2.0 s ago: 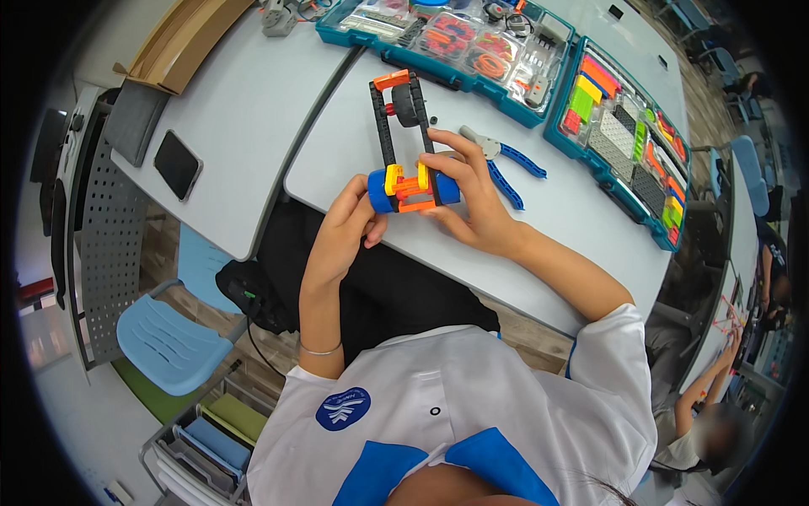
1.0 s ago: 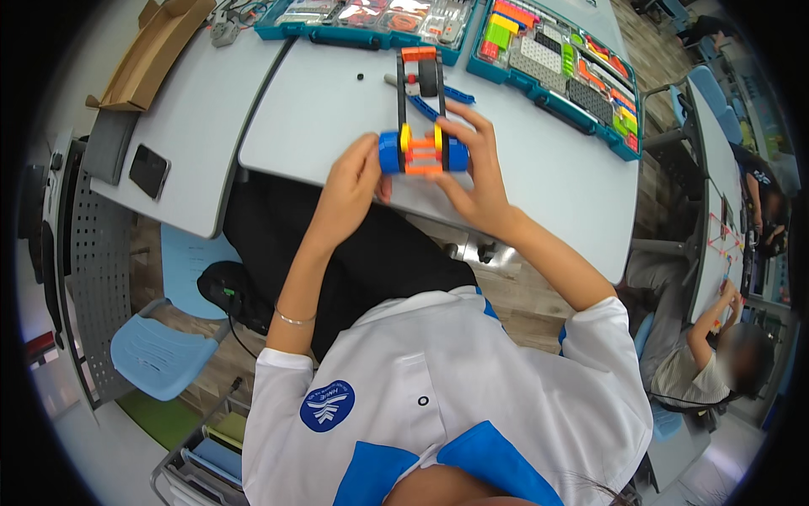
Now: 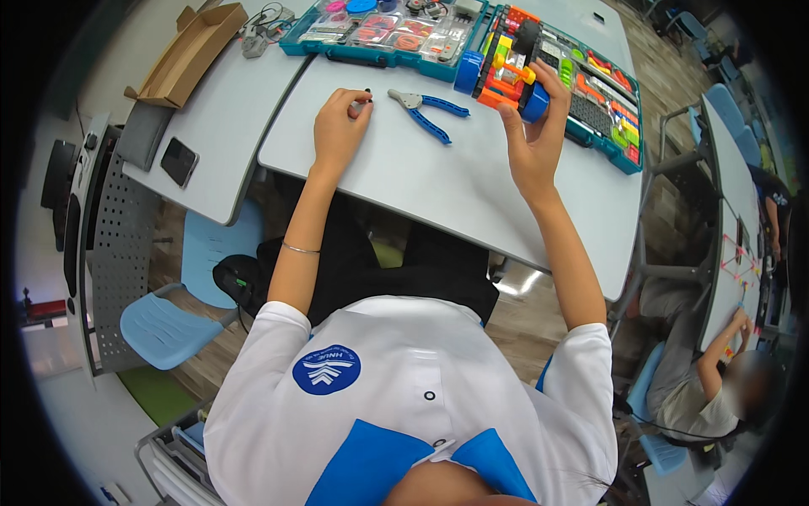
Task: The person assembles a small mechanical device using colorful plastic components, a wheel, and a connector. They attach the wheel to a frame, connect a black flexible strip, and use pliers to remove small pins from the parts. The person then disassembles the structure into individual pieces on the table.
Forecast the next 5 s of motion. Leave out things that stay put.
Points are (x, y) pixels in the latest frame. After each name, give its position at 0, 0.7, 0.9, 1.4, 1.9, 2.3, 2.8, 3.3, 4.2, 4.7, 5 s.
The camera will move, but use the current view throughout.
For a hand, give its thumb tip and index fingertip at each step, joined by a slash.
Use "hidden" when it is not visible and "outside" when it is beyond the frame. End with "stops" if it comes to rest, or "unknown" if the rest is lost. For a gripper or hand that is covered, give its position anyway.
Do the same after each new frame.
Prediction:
black, orange and yellow plastic frame: (509, 63) (477, 68) (480, 70) (487, 81) (436, 107) (392, 133) (295, 141) (304, 137) (426, 141) stops
blue plastic wheel hub: (536, 101) (503, 102) (503, 103) (509, 105) (457, 120) (436, 132) (337, 92) (321, 89) stops
blue plastic wheel hub: (469, 72) (441, 82) (444, 87) (453, 99) (405, 142) (357, 173) (288, 198) (298, 189) (361, 162) (305, 128) (313, 95)
black tire wheel with axle: (526, 37) (485, 50) (487, 53) (492, 55) (438, 75) (393, 100) (274, 112) (284, 107) (439, 109) (432, 112) (431, 112)
left hand: (369, 107)/(368, 96) (371, 91)/(358, 74) (374, 89)/(369, 78) (364, 98)/(359, 77) (417, 108)/(442, 122) (362, 146)/(394, 141) (265, 176)/(300, 152) (279, 162)/(308, 143) (373, 186)/(369, 144) (322, 135)/(297, 112) (331, 108)/(305, 85)
right hand: (499, 105)/(533, 65) (475, 106)/(497, 72) (477, 110)/(499, 73) (485, 126)/(513, 83) (440, 170)/(452, 108) (442, 181)/(446, 122) (344, 116)/(337, 81) (328, 102)/(331, 74) (437, 170)/(422, 162) stops

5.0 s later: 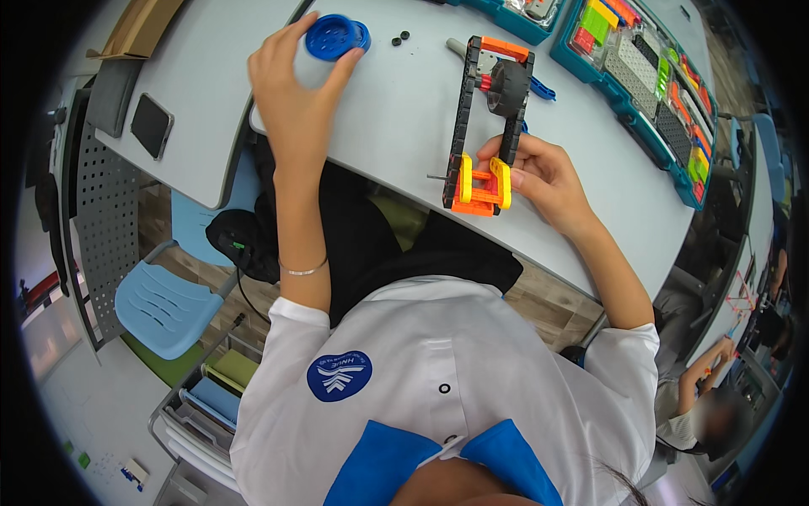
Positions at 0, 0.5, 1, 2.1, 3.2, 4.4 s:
black, orange and yellow plastic frame: (488, 128) (479, 134) (474, 150) (490, 190) (476, 189) (480, 158)
blue plastic wheel hub: (331, 37) (342, 22) stops
black tire wheel with axle: (508, 89) (500, 92) (492, 109) (518, 199) (502, 184) (524, 140)
left hand: (359, 56)/(320, 22) (365, 35)/(335, 2) (460, 128)/(461, 104) (516, 188)/(500, 146) (501, 155)/(494, 145) (536, 102)/(521, 111)
right hand: (503, 176)/(484, 154) (497, 177)/(478, 161) (493, 200)/(473, 167) (527, 181)/(515, 145) (520, 166)/(499, 138) (549, 107)/(523, 106)

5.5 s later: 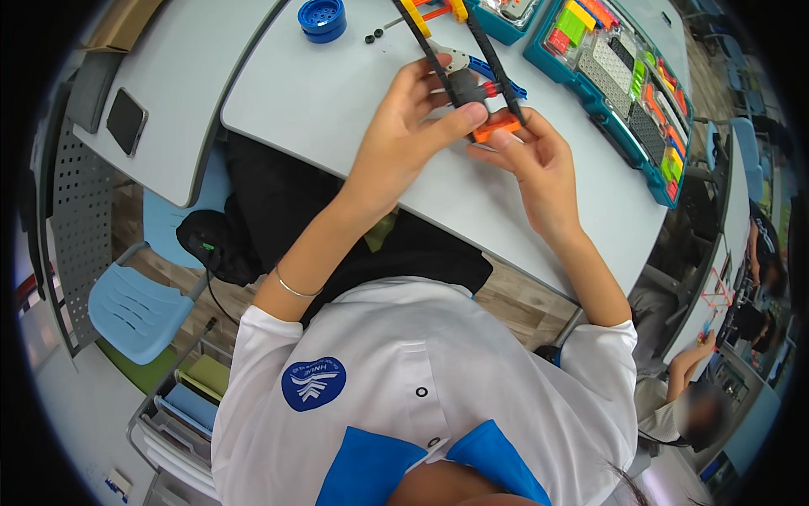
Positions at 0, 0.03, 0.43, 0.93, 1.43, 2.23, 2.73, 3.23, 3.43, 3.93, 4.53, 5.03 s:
black, orange and yellow plastic frame: (461, 61) (461, 64) (474, 79) (496, 105) (466, 94) (463, 159) (459, 171) (446, 164) (449, 165) (465, 153) (480, 156) (485, 154)
black tire wheel with axle: (465, 91) (461, 93) (444, 113) (463, 131) (430, 118) (448, 195) (424, 208) (418, 193) (420, 193) (448, 191) (485, 198) (493, 196)
left hand: (452, 80)/(448, 51) (470, 96)/(456, 63) (467, 91)/(453, 78) (484, 112)/(467, 93) (466, 97)/(451, 93) (450, 62)/(478, 80) (496, 102)/(487, 115) (482, 71)/(477, 108) (488, 72)/(479, 108) (484, 61)/(488, 105) (475, 78)/(497, 100) (475, 80)/(481, 112)
right hand: (501, 126)/(490, 113) (491, 136)/(484, 121) (459, 153)/(474, 159) (458, 171)/(480, 199) (455, 162)/(462, 169) (487, 143)/(478, 111) (505, 136)/(497, 125) (499, 118)/(485, 112) (501, 116)/(492, 111) (470, 144)/(461, 124) (494, 142)/(485, 141) (495, 144)/(498, 144)

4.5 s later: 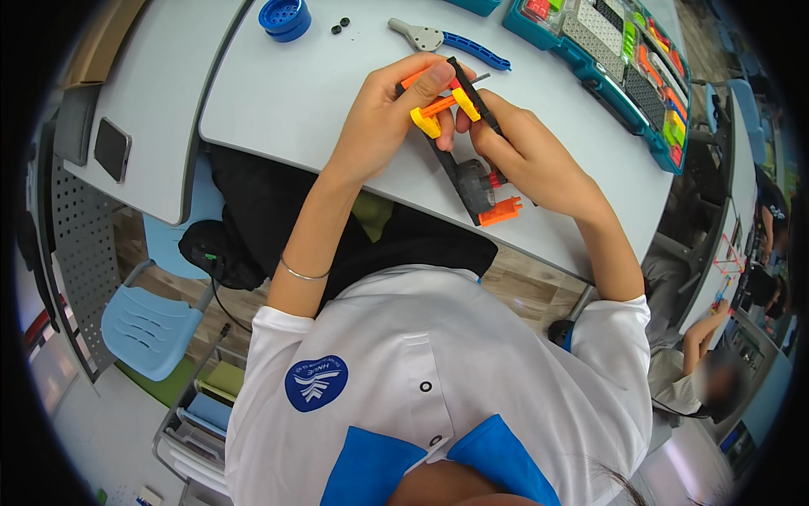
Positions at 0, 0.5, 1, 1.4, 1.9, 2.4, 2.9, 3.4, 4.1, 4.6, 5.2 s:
black, orange and yellow plastic frame: (464, 142) (469, 139) (468, 141) (465, 143) (461, 139) (457, 143) (459, 172) (452, 161) (445, 169) stops
black tire wheel with axle: (474, 186) (482, 183) (476, 190) (470, 195) (473, 191) (468, 194) (442, 217) (434, 204) (423, 213) (426, 210) (412, 196)
left hand: (445, 61)/(476, 81) (446, 63)/(459, 95) (447, 58)/(456, 97) (439, 58)/(457, 87) (414, 53)/(442, 84) (423, 63)/(448, 88) (484, 87)/(467, 122) (482, 79)/(472, 112) (488, 81)/(473, 121) (484, 74)/(472, 118) (470, 67)/(470, 111)
right hand: (478, 125)/(469, 126) (480, 127)/(484, 127) (478, 127)/(481, 127) (483, 128)/(477, 142) (471, 128)/(459, 134) (473, 126)/(464, 133) (486, 123)/(479, 118) (483, 107)/(470, 101) (481, 109)/(468, 115) (478, 94)/(448, 102) (470, 83)/(458, 114)

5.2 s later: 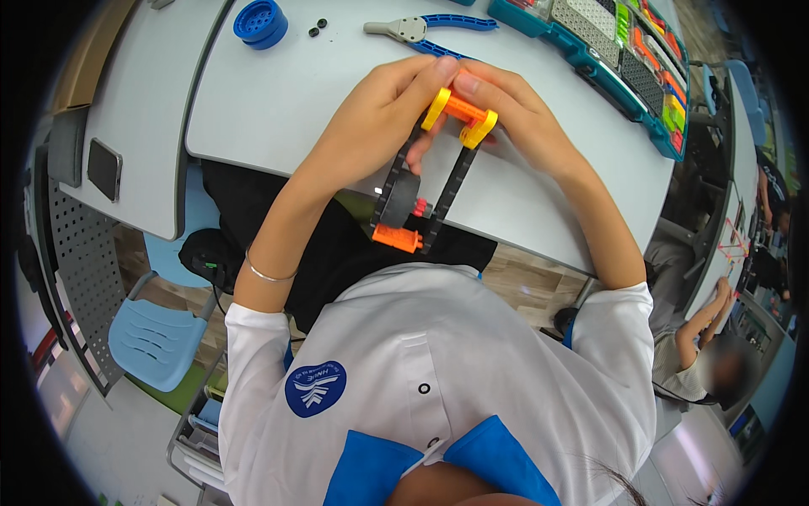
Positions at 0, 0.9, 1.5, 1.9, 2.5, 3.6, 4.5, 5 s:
black, orange and yellow plastic frame: (430, 167) (432, 135) (418, 120) (424, 121) (427, 123) (432, 50) (447, 50) (447, 60)
black tire wheel with axle: (401, 200) (396, 161) (389, 157) (402, 162) (396, 163) (413, 95) (443, 82) (428, 84)
left hand: (452, 61)/(457, 107) (463, 36)/(448, 92) (423, 10)/(425, 75) (447, 16)/(445, 69) (456, 15)/(455, 68) (404, 58)/(403, 65) (429, 64)/(416, 57) (407, 103)/(419, 66)
right hand: (455, 78)/(446, 110) (479, 46)/(442, 67) (458, 60)/(427, 82) (463, 54)/(442, 88) (469, 55)/(448, 90) (424, 121)/(431, 73) (425, 103)/(452, 65) (438, 90)/(435, 62)

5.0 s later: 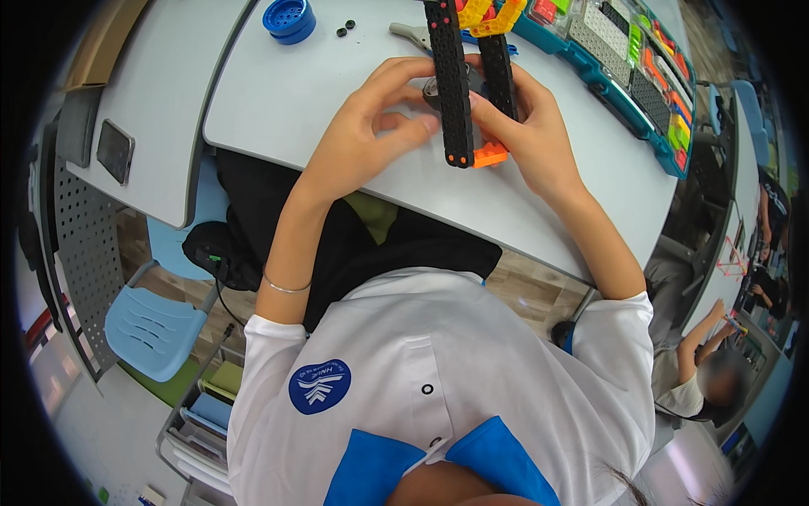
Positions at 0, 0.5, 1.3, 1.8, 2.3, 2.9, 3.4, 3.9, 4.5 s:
black, orange and yellow plastic frame: (471, 70) (570, 99) (518, 130) (518, 130) (518, 130) (528, 141) (534, 152) (523, 139) (519, 144)
black tire wheel with axle: (453, 91) (361, 74) (393, 95) (330, 105) (313, 80) (337, 64) stops
left hand: (431, 109)/(444, 73) (365, 92)/(356, 62) (405, 127)/(381, 89) (340, 126)/(328, 100) (329, 100)/(309, 79) (355, 84)/(324, 51) (531, 150)/(567, 92) (560, 129)/(552, 80) (548, 124)/(536, 89)
right hand: (462, 98)/(459, 70) (583, 96)/(573, 102) (479, 129)/(482, 92) (368, 115)/(381, 91) (368, 85)/(367, 57) (549, 190)/(568, 125) (535, 189)/(558, 120) (546, 129)/(566, 88) (513, 121)/(542, 73)

